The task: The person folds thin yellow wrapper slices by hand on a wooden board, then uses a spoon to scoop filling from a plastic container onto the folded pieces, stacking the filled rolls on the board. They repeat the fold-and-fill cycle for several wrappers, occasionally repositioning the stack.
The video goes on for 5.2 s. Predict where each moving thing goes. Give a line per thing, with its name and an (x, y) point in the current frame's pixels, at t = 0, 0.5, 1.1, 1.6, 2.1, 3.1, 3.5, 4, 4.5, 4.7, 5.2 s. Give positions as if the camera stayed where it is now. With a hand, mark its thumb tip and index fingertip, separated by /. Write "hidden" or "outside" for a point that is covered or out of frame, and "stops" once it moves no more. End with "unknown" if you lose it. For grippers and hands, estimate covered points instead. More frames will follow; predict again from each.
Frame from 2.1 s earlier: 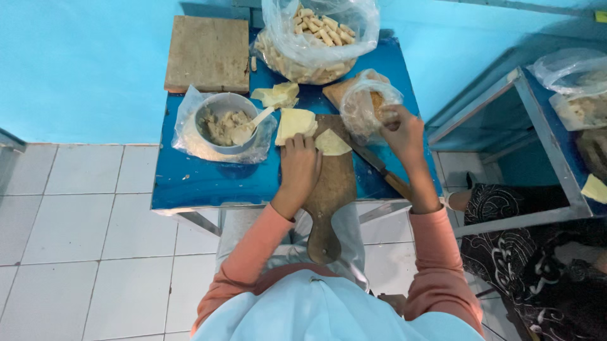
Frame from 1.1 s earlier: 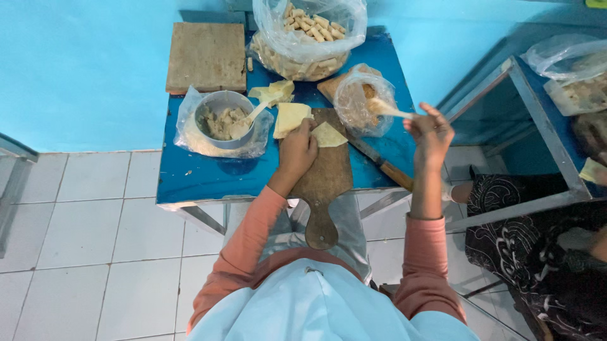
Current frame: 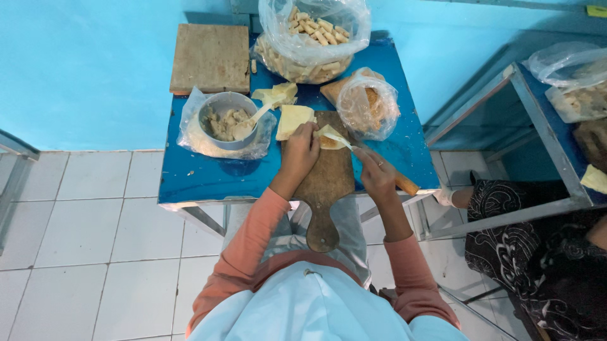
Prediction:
white plastic spoon: (341, 141) (379, 126) stops
yellow wrapper for a filled roll: (330, 138) (335, 139) (333, 138) (330, 135) (328, 135) (328, 136) (328, 137) (330, 136) (329, 132) (329, 130) (328, 126)
left hand: (319, 135)/(318, 125) (324, 137)/(328, 130) (328, 139)/(333, 131) (327, 137)/(333, 129) (328, 149)/(330, 137) (324, 136)/(329, 131) (325, 136)/(329, 129) (324, 131)/(333, 122) (328, 131)/(329, 124) (328, 130)/(329, 123) (321, 119)/(321, 110)
right hand: (365, 157)/(355, 147) (388, 123)/(395, 103) (341, 132)/(349, 112) (330, 140)/(333, 111) (332, 142)/(327, 117) (333, 136)/(328, 113) (329, 140)/(324, 109) (333, 130)/(323, 103) (330, 132)/(324, 104) (333, 134)/(332, 105) (329, 127)/(328, 91)

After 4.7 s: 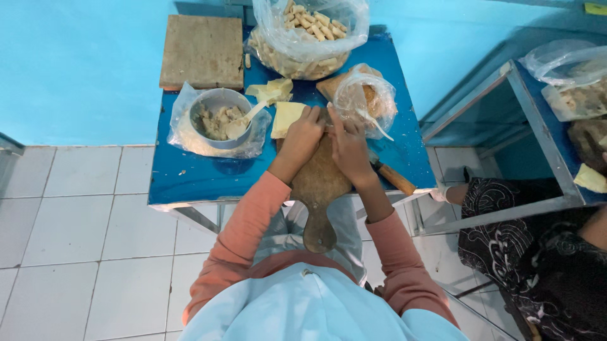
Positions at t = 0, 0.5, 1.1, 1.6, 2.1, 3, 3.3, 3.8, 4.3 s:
yellow wrapper for a filled roll: (325, 127) (324, 123) (329, 138) (329, 150) (329, 152) (330, 156) stops
left hand: (325, 127)/(325, 120) (317, 116)/(317, 106) (325, 131)/(325, 127) (329, 144)/(328, 141) (331, 139)/(327, 139) (323, 167)/(322, 160) (323, 166)/(325, 162) (323, 161)/(331, 154) (324, 158)/(329, 158)
right hand: (330, 131)/(328, 101) (325, 124)/(324, 87) (330, 143)/(328, 105) (333, 155)/(333, 127) (333, 160)/(338, 138) (335, 166)/(345, 144) (337, 166)/(341, 143) (337, 160)/(340, 138) (337, 159)/(340, 131)

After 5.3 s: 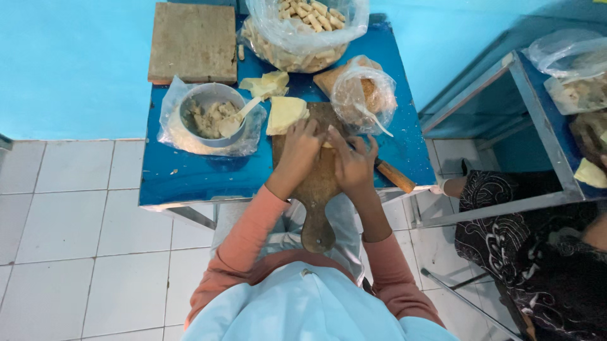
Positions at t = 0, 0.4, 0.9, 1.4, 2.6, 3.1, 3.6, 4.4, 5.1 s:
small bunch of yellow wrappers: hidden hidden hidden hidden (311, 165) (305, 171) (293, 166) (298, 168) (307, 175)
thin yellow wrapper slice: hidden hidden hidden hidden hidden (333, 164) (325, 123) (323, 128) (323, 128)
left hand: (320, 143)/(326, 134) (322, 144)/(321, 123) (288, 152)/(285, 140) (284, 149)/(283, 139) (309, 175)/(306, 165) (299, 172)/(296, 167) (287, 170)/(285, 167) (299, 173)/(294, 168) (317, 189)/(307, 174)
right hand: (338, 151)/(331, 127) (335, 136)/(352, 106) (333, 155)/(333, 120) (322, 77)/(326, 50) (322, 178)/(342, 154) (348, 160)/(353, 139) (324, 133)/(321, 113) (309, 183)/(316, 165) (322, 187)/(341, 162)

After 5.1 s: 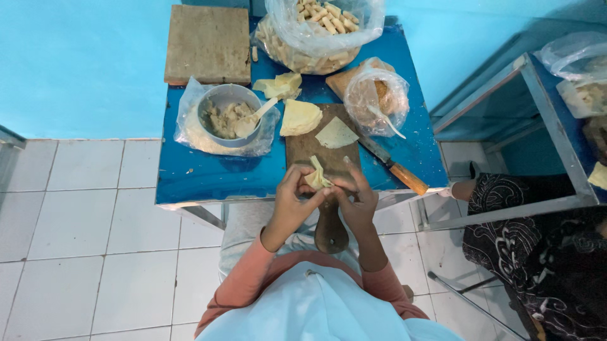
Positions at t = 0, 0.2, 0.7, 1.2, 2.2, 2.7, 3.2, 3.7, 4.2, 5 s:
small bunch of yellow wrappers: (317, 176) (320, 176) (314, 176) (305, 174) (316, 177) (318, 181) (316, 181) (293, 176) (295, 177) (317, 181)
thin yellow wrapper slice: hidden hidden (333, 176) (331, 137) (336, 137) stops
thin yellow wrapper slice: hidden hidden hidden hidden hidden hidden (332, 180) (370, 136) (333, 146) (336, 145)
left hand: (327, 190)/(317, 175) (324, 186)/(319, 172) (314, 179)/(309, 175) (303, 175)/(301, 169) (317, 186)/(313, 179) (319, 185)/(315, 179) (315, 184)/(311, 180) (284, 175)/(285, 172) (290, 177)/(288, 177) (313, 187)/(316, 185)
right hand: (331, 188)/(351, 164) (327, 192)/(350, 164) (337, 182)/(348, 157) (344, 139)/(344, 120) (323, 194)/(340, 166) (330, 191)/(350, 167) (341, 183)/(352, 157) (378, 141)/(386, 130) (340, 158)/(343, 138) (325, 190)/(344, 167)

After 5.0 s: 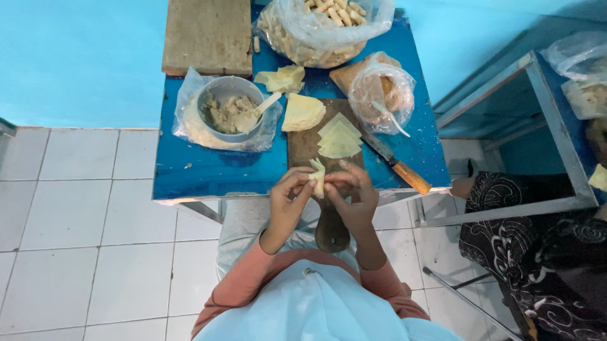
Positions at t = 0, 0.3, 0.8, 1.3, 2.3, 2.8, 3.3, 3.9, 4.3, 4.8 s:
small bunch of yellow wrappers: (318, 177) (318, 179) (306, 179) (294, 176) (294, 176) (294, 176) (294, 176) (310, 178) (313, 181) (307, 180)
thin yellow wrapper slice: hidden hidden (337, 178) (336, 149) stops
left hand: (313, 184)/(316, 181) (314, 183)/(313, 182) (300, 178)/(302, 171) (283, 172)/(286, 165) (285, 174)/(287, 166) (285, 175)/(289, 166) (285, 175)/(289, 166) (308, 186)/(305, 182) (311, 184)/(310, 182) (297, 181)/(298, 176)
right hand: (326, 187)/(345, 164) (329, 186)/(346, 165) (350, 176)/(357, 157) (351, 154)/(353, 148) (355, 157)/(370, 133) (353, 153)/(363, 130) (357, 153)/(369, 129) (316, 195)/(333, 168) (321, 196)/(337, 171) (353, 173)/(356, 152)

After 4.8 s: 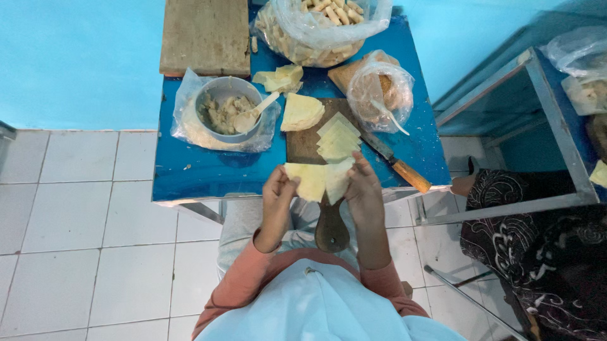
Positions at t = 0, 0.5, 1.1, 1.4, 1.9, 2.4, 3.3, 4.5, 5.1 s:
small bunch of yellow wrappers: (306, 180) (297, 176) (301, 177) (308, 178) (321, 184) (325, 187) (300, 179) stops
thin yellow wrapper slice: (339, 178) (339, 159) (342, 164) stops
thin yellow wrapper slice: hidden hidden hidden hidden hidden hidden (370, 174) (341, 179) (336, 179)
left hand: (297, 181)/(298, 176) (288, 175)/(285, 173) (293, 178)/(289, 176) (301, 180)/(300, 175) (320, 188)/(319, 182) (317, 187)/(320, 184) (283, 177)/(287, 177) stops
right hand: (352, 172)/(355, 151) (349, 165)/(359, 150) (347, 174)/(348, 168) (341, 185)/(357, 166) (329, 196)/(345, 172) (324, 200)/(345, 170) (385, 172)/(398, 155) (355, 169)/(361, 156) (347, 167)/(348, 143)

